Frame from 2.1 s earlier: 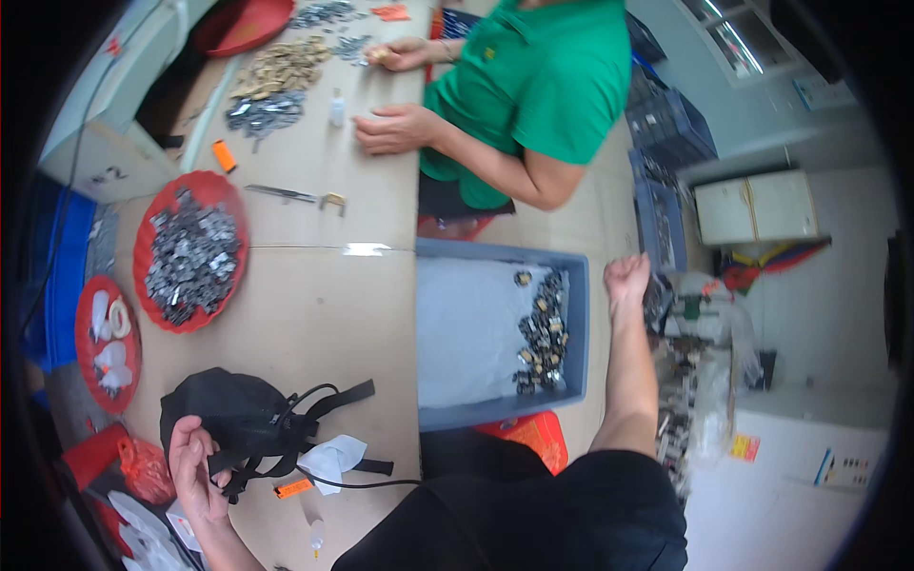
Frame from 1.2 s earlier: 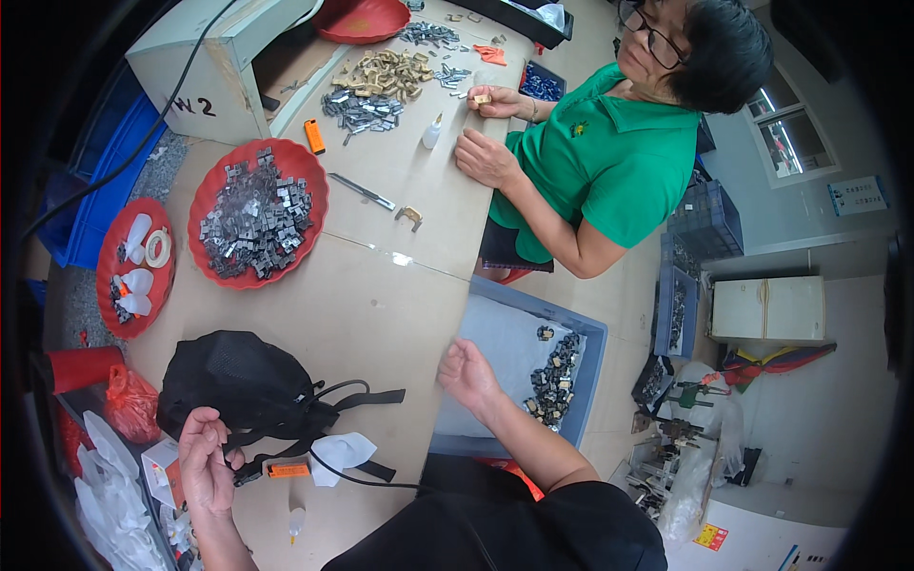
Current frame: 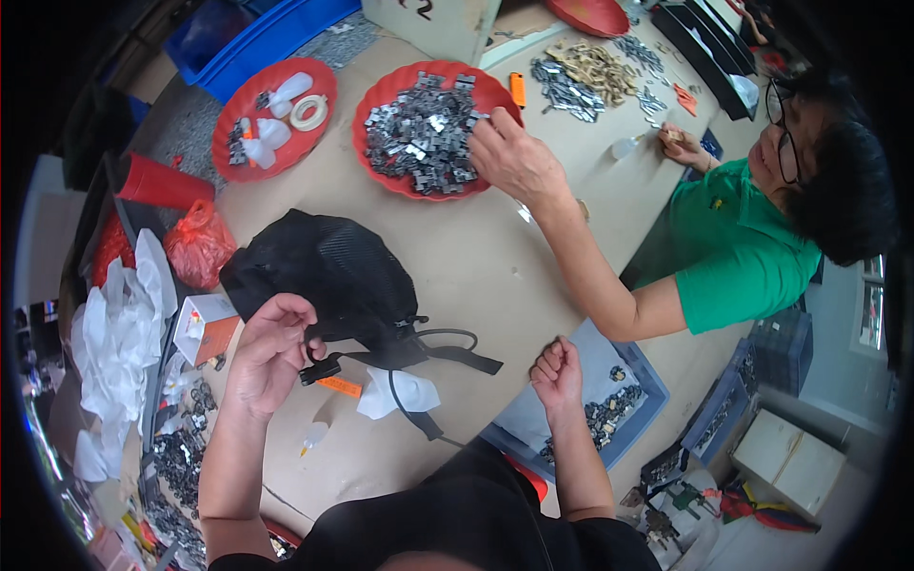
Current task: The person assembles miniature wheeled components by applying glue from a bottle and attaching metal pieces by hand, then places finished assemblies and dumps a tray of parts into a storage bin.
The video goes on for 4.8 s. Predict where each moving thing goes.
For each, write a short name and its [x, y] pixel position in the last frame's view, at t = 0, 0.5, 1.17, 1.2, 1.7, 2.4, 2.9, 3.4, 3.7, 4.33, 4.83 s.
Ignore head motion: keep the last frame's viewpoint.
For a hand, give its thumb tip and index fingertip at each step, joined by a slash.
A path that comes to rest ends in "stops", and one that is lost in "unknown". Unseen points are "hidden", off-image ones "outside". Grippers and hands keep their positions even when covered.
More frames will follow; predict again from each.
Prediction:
black waist bag with strap: [326, 281] [333, 276] [329, 279] [329, 278] [328, 276] [329, 273] [331, 277] [362, 270] [338, 264] stops
left hand: [299, 333]/[303, 311] [303, 339]/[307, 317] [307, 341]/[309, 319] [309, 340]/[311, 317] [309, 346]/[313, 325] [309, 347]/[312, 325] [309, 328]/[316, 304] [312, 300]/[319, 268] [228, 375]/[219, 353] [307, 480]/[297, 466] [327, 481]/[312, 469]
right hand: [565, 339]/[562, 356] [567, 339]/[565, 356] [561, 339]/[555, 353] [561, 339]/[554, 353] [564, 339]/[558, 352] [565, 338]/[559, 350] [562, 336]/[557, 348] [573, 338]/[572, 354] [573, 339]/[564, 352] [546, 342]/[534, 352] [503, 353]/[506, 354]

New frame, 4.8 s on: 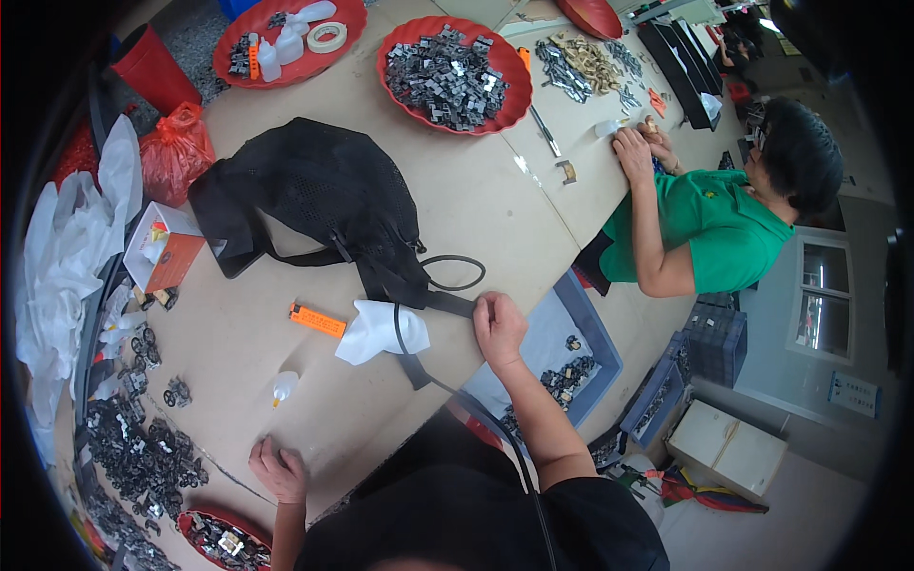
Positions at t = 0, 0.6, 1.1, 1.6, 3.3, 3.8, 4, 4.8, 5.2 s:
black waist bag with strap: [323, 190] [328, 187] [329, 186] [329, 186] [356, 164] [350, 163] [343, 164] [352, 162] [368, 162]
right hand: [485, 302]/[488, 303] [488, 299]/[492, 291] [488, 300]/[491, 297] [488, 298]/[491, 295] [516, 279]/[519, 274] [511, 272]/[514, 266] [500, 269]/[507, 264] [512, 270]/[519, 262] [506, 256]/[514, 247]

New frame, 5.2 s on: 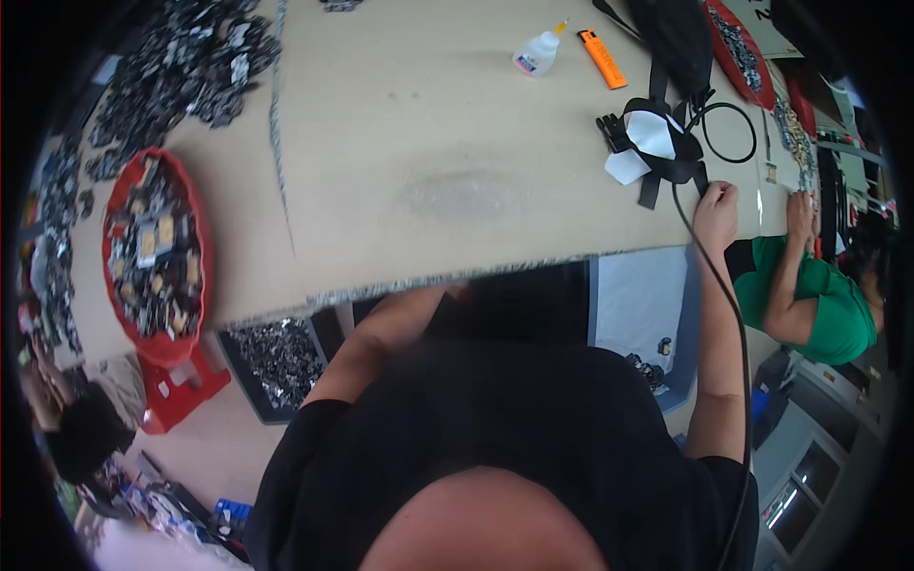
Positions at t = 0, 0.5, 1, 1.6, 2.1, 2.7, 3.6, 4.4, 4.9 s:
black waist bag with strap: [674, 36] [662, 24] [656, 17] stops
small glue bottle with yellow nozzle: [538, 53] [538, 53] [538, 53] [538, 53] [538, 53] [538, 53] [560, 62] [556, 74] [554, 81]
tan and metal miniature car body: [771, 173] [771, 173] [771, 173] [757, 162] [650, 287] [519, 181] [457, 96] [464, 98] [464, 103]
left hand: [478, 290]/[475, 293] [422, 307]/[425, 283] [462, 331]/[474, 286] [465, 283]/[469, 248] [549, 257]/[557, 237] [510, 182]/[509, 171] [435, 90]/[452, 78] [442, 91]/[456, 83] [445, 93]/[459, 86]
right hand: [718, 184]/[718, 188] [712, 168]/[711, 172] [710, 174]/[705, 175] [754, 168]/[766, 163] [664, 266]/[647, 276] [541, 147]/[518, 165] [567, 68]/[557, 50] [579, 59]/[560, 59] [565, 82]/[561, 68]

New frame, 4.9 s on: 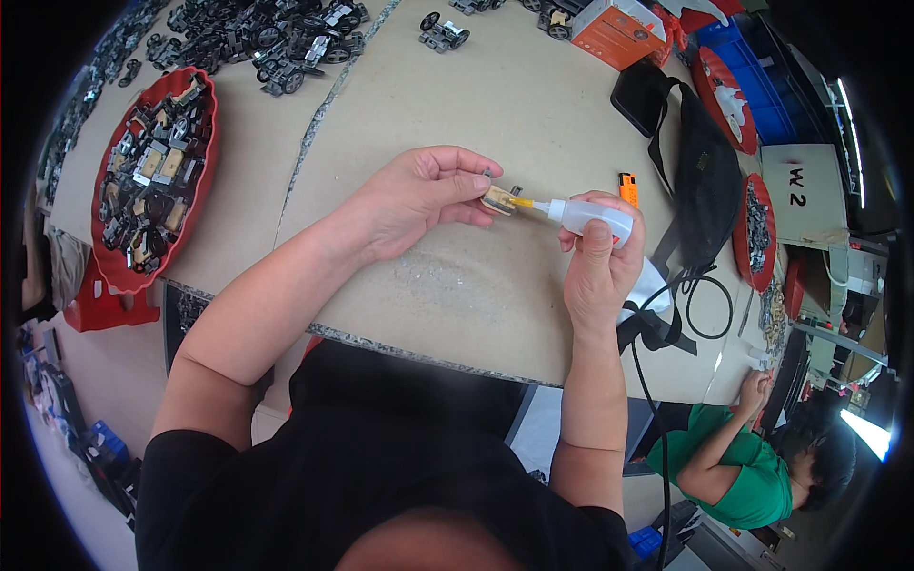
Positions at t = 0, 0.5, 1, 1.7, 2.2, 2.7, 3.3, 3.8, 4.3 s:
right hand: [597, 222]/[599, 205] [587, 227]/[597, 209] [577, 232]/[593, 212] [577, 234]/[594, 214] [578, 238]/[593, 216] [572, 239]/[590, 218] [573, 237]/[593, 218] [571, 238]/[593, 221] [579, 233]/[598, 214]

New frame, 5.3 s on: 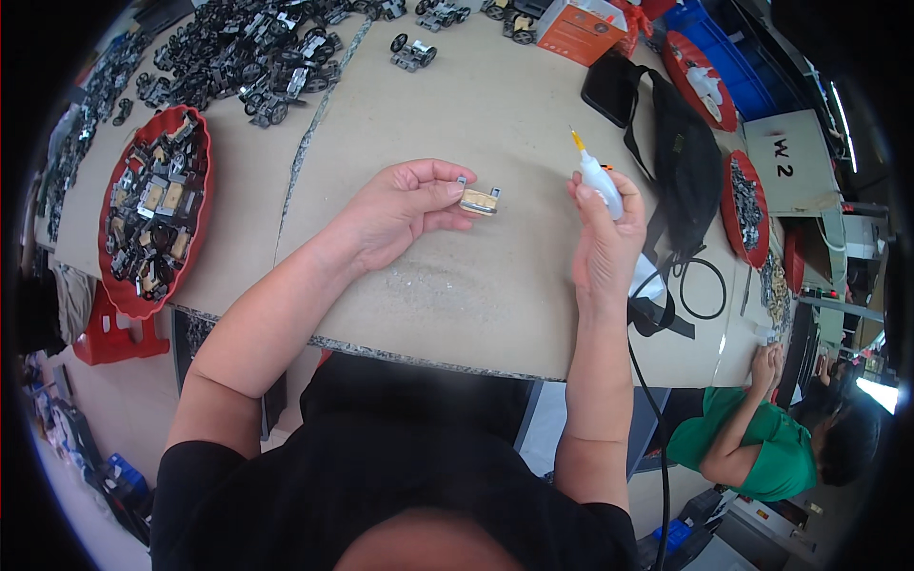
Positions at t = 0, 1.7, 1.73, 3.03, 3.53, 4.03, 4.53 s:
small glue bottle with yellow nozzle: [600, 184] [574, 186] stops
tan and metal miniature car body: [480, 200] [508, 205] [510, 205] [490, 202] [469, 216] [460, 225] [459, 226]
miniature metal chassis with black wheels: [413, 53] [414, 67] [416, 77] [454, 236] stops
left hand: [461, 185]/[477, 183] [429, 88]/[424, 62] [428, 97]/[424, 71] [443, 250]/[456, 228] [440, 252]/[454, 213] [435, 244]/[464, 191] [433, 243]/[469, 199]
right hand: [592, 188]/[612, 175] [541, 207]/[525, 203] [543, 207]/[526, 202] [518, 216]/[499, 204] [497, 232]/[484, 221] [491, 245]/[479, 231] [489, 246]/[475, 223]

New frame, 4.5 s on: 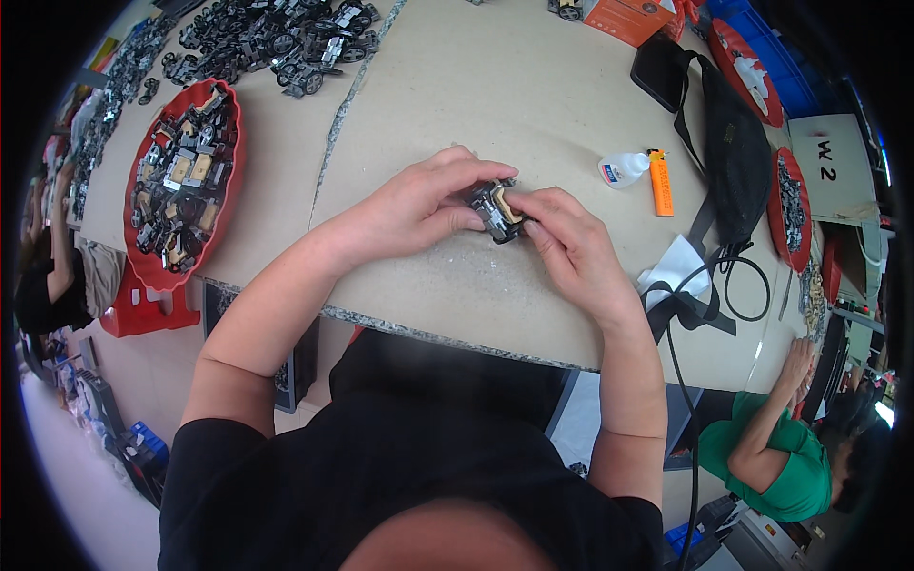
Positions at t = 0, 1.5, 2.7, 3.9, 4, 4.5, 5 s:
tan and metal miniature car body: [503, 204] [492, 224] [494, 237] [493, 239] [492, 239] [492, 240] [523, 204]
miniature metal chassis with black wheels: [494, 216] [485, 235] [487, 243] [486, 245] [485, 245] [485, 245] [511, 215]
left hand: [474, 220]/[514, 176] [474, 246]/[495, 212] [481, 263]/[481, 230] [479, 260]/[480, 234] [478, 261]/[479, 234] [479, 261]/[479, 233] [498, 204]/[508, 164]
right hand: [533, 227]/[519, 201] [503, 264]/[511, 232] [507, 262]/[514, 233] [508, 263]/[513, 236] [508, 264]/[514, 237] [508, 263]/[513, 235] [535, 236]/[534, 210]

